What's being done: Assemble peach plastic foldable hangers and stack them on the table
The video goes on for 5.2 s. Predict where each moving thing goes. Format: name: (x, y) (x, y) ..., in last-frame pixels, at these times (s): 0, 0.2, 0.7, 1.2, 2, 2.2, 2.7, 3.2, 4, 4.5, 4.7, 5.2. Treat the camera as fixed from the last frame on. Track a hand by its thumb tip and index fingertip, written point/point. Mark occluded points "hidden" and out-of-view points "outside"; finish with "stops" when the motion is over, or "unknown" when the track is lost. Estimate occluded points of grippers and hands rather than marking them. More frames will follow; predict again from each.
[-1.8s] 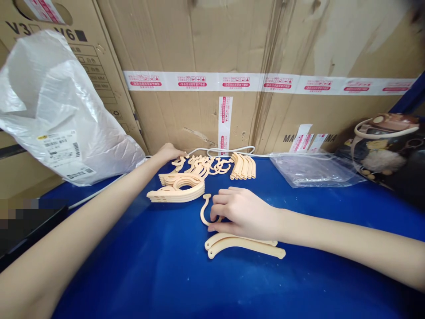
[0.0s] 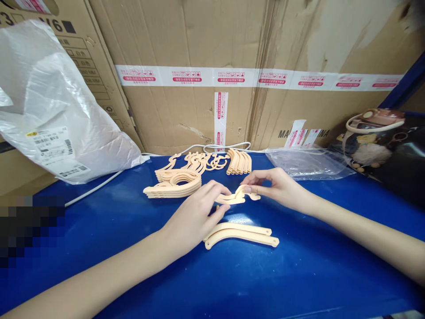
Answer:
peach plastic hanger hook: hidden hidden hidden hidden hidden hidden hidden hidden (212, 215) (211, 204) (220, 198) (229, 202)
left hand: (231, 206)/(233, 200) (237, 220)/(235, 201) (240, 222)/(237, 201) (239, 219)/(234, 195) (239, 219)/(235, 197) (239, 220)/(235, 197) (239, 220)/(235, 197) (238, 220)/(235, 197) (211, 213)/(205, 222) (213, 226)/(213, 234) (217, 228)/(219, 232) (221, 213)/(221, 212)
right hand: (244, 191)/(241, 191) (245, 187)/(245, 190) (248, 187)/(244, 186) (247, 189)/(244, 186) (253, 190)/(245, 187) (255, 194)/(246, 188) (255, 193)/(248, 189) (255, 192)/(246, 187) (248, 195)/(241, 191) (218, 201)/(217, 200) (223, 200)/(222, 197) (244, 197)/(236, 198)

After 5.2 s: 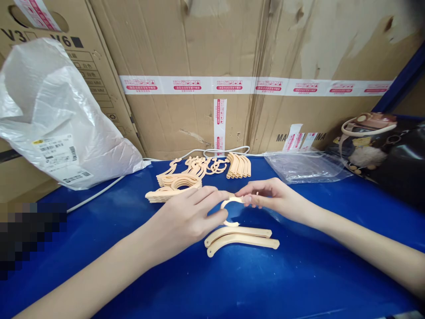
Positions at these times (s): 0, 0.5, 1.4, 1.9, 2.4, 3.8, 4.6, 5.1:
peach plastic hanger hook: (230, 206) (239, 200) (240, 194) (240, 193) (241, 187) stops
peach curved hanger arm: (242, 239) (242, 239) (242, 239) (246, 234) (259, 217) (206, 220) (210, 215) (210, 214)
left hand: (222, 216)/(222, 215) (219, 207)/(230, 194) (232, 236)/(224, 241) (233, 236)/(229, 236) (235, 211)/(222, 214) (220, 217)/(215, 224) (228, 219)/(226, 223) (228, 220)/(228, 216)
right hand: (244, 201)/(237, 201) (237, 214)/(244, 219) (238, 211)/(241, 214) (237, 209)/(238, 212) (238, 202)/(240, 207) (241, 196)/(236, 177) (242, 195)/(236, 178) (242, 199)/(236, 180)

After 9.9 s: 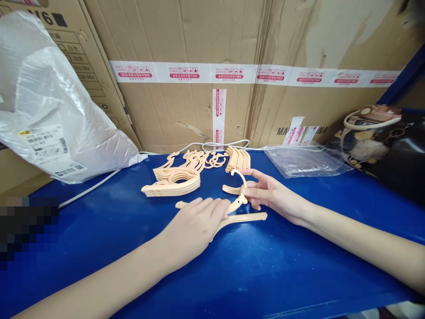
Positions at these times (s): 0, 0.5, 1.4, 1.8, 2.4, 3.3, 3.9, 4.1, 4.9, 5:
peach plastic hanger hook: (242, 182) (246, 179) (246, 179) (247, 183) (221, 178) (223, 183) (222, 182) (222, 185) (232, 187) (231, 187)
peach curved hanger arm: (209, 211) (208, 211) (207, 211) (200, 214) (200, 223) (197, 230) (198, 230) (199, 232) (189, 216) (188, 216)
peach curved hanger arm: (236, 218) (236, 218) (236, 218) (236, 218) (234, 220) (248, 211) (250, 220) (250, 222) (242, 190) (238, 187)
left hand: (227, 214)/(227, 209) (225, 214)/(228, 209) (214, 211)/(228, 206) (227, 210)/(228, 214) (231, 201)/(222, 210) (229, 197)/(230, 204) (234, 201)/(227, 211) (233, 202)/(227, 214) (226, 213)/(224, 219) (227, 214)/(223, 221)
right hand: (241, 190)/(236, 172) (243, 188)/(241, 170) (240, 190)/(242, 172) (236, 198)/(240, 171) (239, 217)/(234, 224) (238, 215)/(233, 210) (237, 220)/(231, 222) (237, 222)/(234, 229) (241, 210)/(240, 193) (242, 204)/(237, 188)

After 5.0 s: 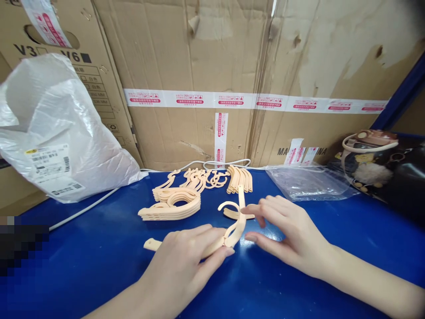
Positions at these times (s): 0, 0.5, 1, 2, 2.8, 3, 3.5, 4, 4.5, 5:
peach plastic hanger hook: (234, 214) (242, 229) (258, 214) (254, 217) (255, 219) (252, 210) (254, 213) stops
peach curved hanger arm: (187, 249) (227, 272) (249, 257) (262, 260) (259, 254) (256, 253) (256, 241) (255, 243) (256, 246) (256, 247)
peach curved hanger arm: (242, 214) (246, 222) (258, 207) (254, 210) (254, 214) (251, 204) (252, 207) stops
peach notched hanger end piece: (242, 214) (242, 214) (242, 214) (203, 234) (213, 220) (212, 225) (212, 231) (215, 239) (213, 241) (212, 241)
left hand: (230, 248)/(226, 256) (240, 280)/(243, 269) (249, 263)/(248, 263) (196, 307)/(207, 240) (221, 224)/(215, 235) (220, 228)/(217, 240) (220, 232)/(217, 245) (226, 246)/(222, 257) (227, 254)/(216, 251) (226, 252)/(218, 258)
right hand: (246, 238)/(241, 218) (249, 229)/(247, 234) (263, 212)/(262, 220) (259, 213)/(262, 215) (244, 265)/(244, 265) (241, 263)/(240, 260) (241, 253)/(236, 246) (244, 252)/(231, 240) (243, 255)/(231, 245) (243, 255)/(233, 247)

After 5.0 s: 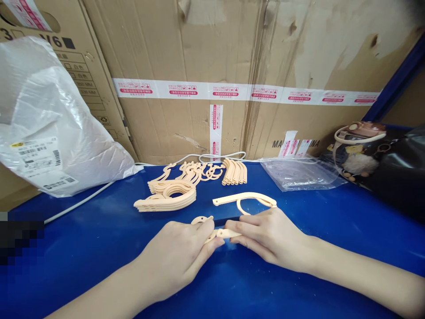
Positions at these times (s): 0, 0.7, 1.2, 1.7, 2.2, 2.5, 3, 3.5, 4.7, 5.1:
peach plastic hanger hook: (247, 200) (248, 197) (247, 199) (246, 206) (245, 204) (244, 204) (235, 198) (234, 205) (235, 203) (233, 228)
peach curved hanger arm: (248, 231) (249, 231) (248, 233) (246, 235) (246, 235) (246, 238) (238, 226) (241, 243) (232, 261) (233, 259)
peach curved hanger arm: (244, 195) (246, 192) (244, 194) (242, 202) (242, 200) (240, 200) (231, 192) (230, 199) (236, 196) (229, 214)
peach notched hanger end piece: (207, 228) (207, 229) (206, 230) (206, 229) (206, 231) (206, 233) (204, 229) (196, 244) (210, 255) (218, 246)
left hand: (219, 236)/(212, 243) (222, 240)/(213, 247) (221, 239)/(212, 239) (221, 242)/(207, 242) (217, 242)/(208, 245) (220, 245)/(213, 250) (215, 240)/(210, 244) (212, 244)/(219, 245) (226, 281)/(219, 262) (217, 257)/(226, 258)
right hand: (235, 238)/(226, 232) (235, 241)/(225, 229) (234, 241)/(224, 232) (235, 244)/(222, 239) (234, 240)/(222, 238) (233, 245)/(221, 239) (244, 206)/(241, 208) (242, 208)/(236, 210) (241, 210)/(235, 213) (242, 227)/(243, 233)

